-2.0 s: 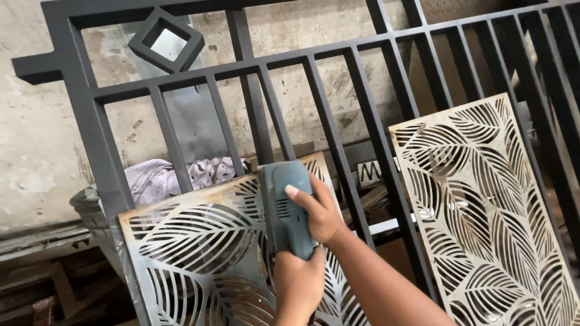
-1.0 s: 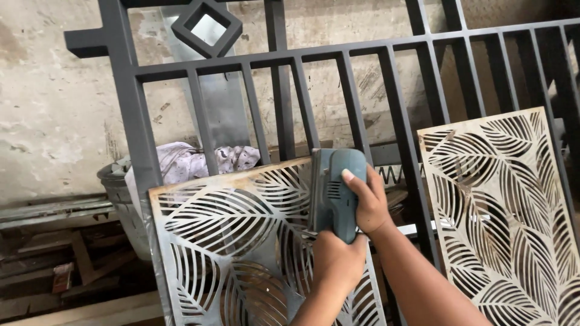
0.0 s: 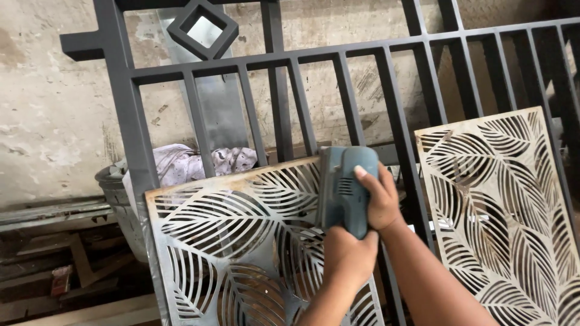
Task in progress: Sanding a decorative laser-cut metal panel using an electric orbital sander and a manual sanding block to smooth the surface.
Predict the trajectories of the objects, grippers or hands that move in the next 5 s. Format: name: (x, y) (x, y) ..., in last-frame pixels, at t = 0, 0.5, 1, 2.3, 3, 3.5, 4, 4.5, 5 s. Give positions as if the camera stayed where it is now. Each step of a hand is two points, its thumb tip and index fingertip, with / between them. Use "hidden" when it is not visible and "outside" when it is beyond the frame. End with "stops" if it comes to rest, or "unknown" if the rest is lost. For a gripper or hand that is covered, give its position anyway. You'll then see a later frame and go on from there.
blue-grey electric sander: (348, 189) (326, 195) (234, 219) (190, 227) (220, 219) (199, 218) (242, 215) (175, 223) (152, 237)
left hand: (374, 232)/(372, 243) (350, 237)/(349, 245) (265, 258)/(269, 255) (215, 273)/(222, 285) (241, 267)/(249, 275) (223, 262)/(228, 279) (263, 263)/(269, 275) (198, 267)/(210, 277) (174, 282)/(174, 304)
right hand: (360, 170)/(354, 168) (334, 175)/(330, 182) (235, 201)/(232, 188) (198, 200)/(204, 189) (231, 188)/(234, 188) (207, 187)/(215, 182) (257, 184)/(260, 187) (181, 193)/(183, 191) (160, 205)/(173, 192)

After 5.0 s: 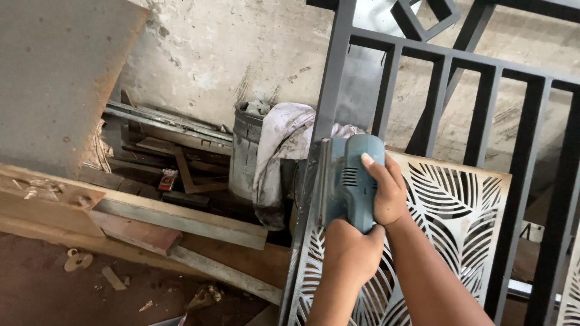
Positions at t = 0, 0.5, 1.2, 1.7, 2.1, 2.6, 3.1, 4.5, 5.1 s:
blue-grey electric sander: (353, 182) (373, 183) (384, 182) (399, 192) (362, 179) (351, 190) (348, 171) (340, 196) (341, 178)
left hand: (377, 229)/(372, 246) (398, 231)/(391, 248) (408, 228)/(397, 239) (424, 240)/(418, 256) (385, 227)/(380, 244) (376, 239)/(371, 256) (368, 222)/(364, 237) (363, 245)/(360, 261) (365, 225)/(363, 240)
right hand: (368, 158)/(364, 151) (390, 160)/(384, 161) (401, 160)/(396, 160) (419, 172)/(417, 162) (374, 155)/(368, 168) (368, 167)/(366, 160) (360, 146)/(351, 152) (355, 172)/(354, 166) (351, 153)/(343, 159)

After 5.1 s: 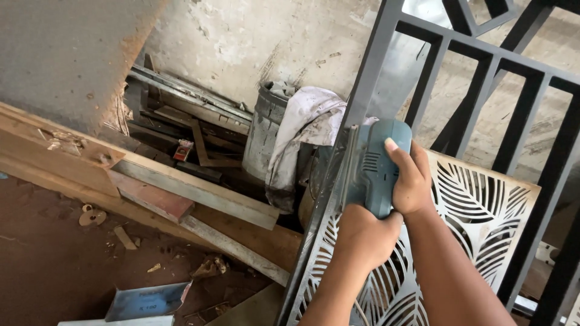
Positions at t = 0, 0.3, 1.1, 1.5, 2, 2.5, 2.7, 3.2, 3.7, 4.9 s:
blue-grey electric sander: (376, 167) (377, 185) (380, 173) (382, 162) (377, 198) (372, 222) (373, 208) (383, 169) (429, 188) (401, 192)
left hand: (396, 216)/(390, 230) (397, 236)/(392, 251) (403, 222)/(399, 236) (405, 213)/(403, 230) (405, 246)/(400, 258) (403, 264)/(398, 242) (406, 254)/(405, 235) (409, 213)/(412, 217) (458, 239)/(450, 253) (433, 240)/(435, 227)
right hand: (390, 142)/(378, 148) (394, 165)/(388, 161) (393, 147)/(386, 158) (383, 135)/(392, 131) (388, 172)/(383, 181) (380, 200)/(368, 195) (383, 184)/(372, 186) (395, 142)/(383, 144) (455, 167)/(448, 165) (412, 169)/(399, 162)

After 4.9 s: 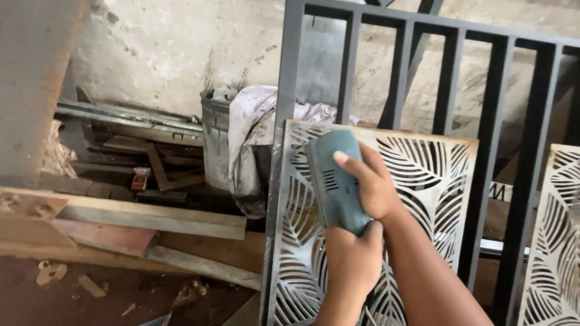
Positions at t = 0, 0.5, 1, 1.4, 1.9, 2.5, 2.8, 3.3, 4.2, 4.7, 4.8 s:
blue-grey electric sander: (336, 180) (387, 169) (370, 169) (327, 180) (354, 176) (380, 174) (344, 179) (346, 178) (364, 170) (364, 171) (376, 170)
left hand: (372, 222)/(374, 207) (416, 215)/(418, 215) (402, 215)/(402, 226) (365, 223)/(365, 233) (390, 221)/(389, 205) (410, 221)/(410, 218) (383, 223)/(385, 228) (383, 222)/(386, 220) (400, 213)/(400, 207) (399, 217)/(400, 223) (409, 216)/(406, 226)
right hand: (339, 155)/(332, 149) (395, 143)/(385, 135) (379, 142)/(375, 150) (328, 154)/(321, 144) (358, 150)/(344, 146) (387, 147)/(385, 163) (347, 153)/(342, 161) (348, 154)/(332, 142) (373, 146)/(366, 135) (370, 146)/(360, 151) (380, 145)/(373, 152)

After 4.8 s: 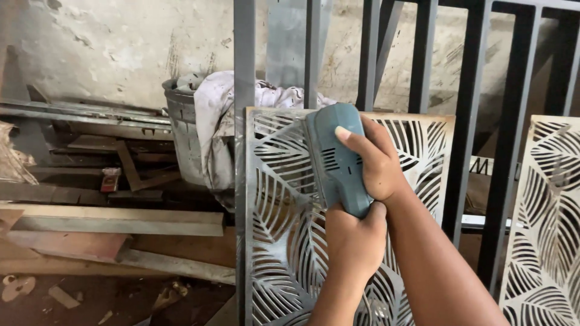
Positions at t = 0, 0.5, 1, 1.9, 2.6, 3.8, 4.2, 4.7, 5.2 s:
blue-grey electric sander: (339, 158) (358, 155) (308, 162) (363, 156) (304, 157) (275, 167) (295, 162) (320, 163) (278, 158)
left hand: (377, 205)/(375, 216) (391, 203)/(389, 204) (348, 206)/(349, 217) (394, 203)/(391, 193) (339, 204)/(340, 209) (310, 212)/(313, 207) (331, 209)/(335, 205) (357, 209)/(358, 211) (316, 206)/(322, 195)
right hand: (340, 131)/(335, 139) (363, 127)/(367, 144) (308, 135)/(300, 138) (369, 127)/(374, 145) (306, 129)/(313, 146) (274, 138)/(288, 155) (298, 133)/(307, 149) (322, 133)/(331, 153) (277, 128)/(289, 147)

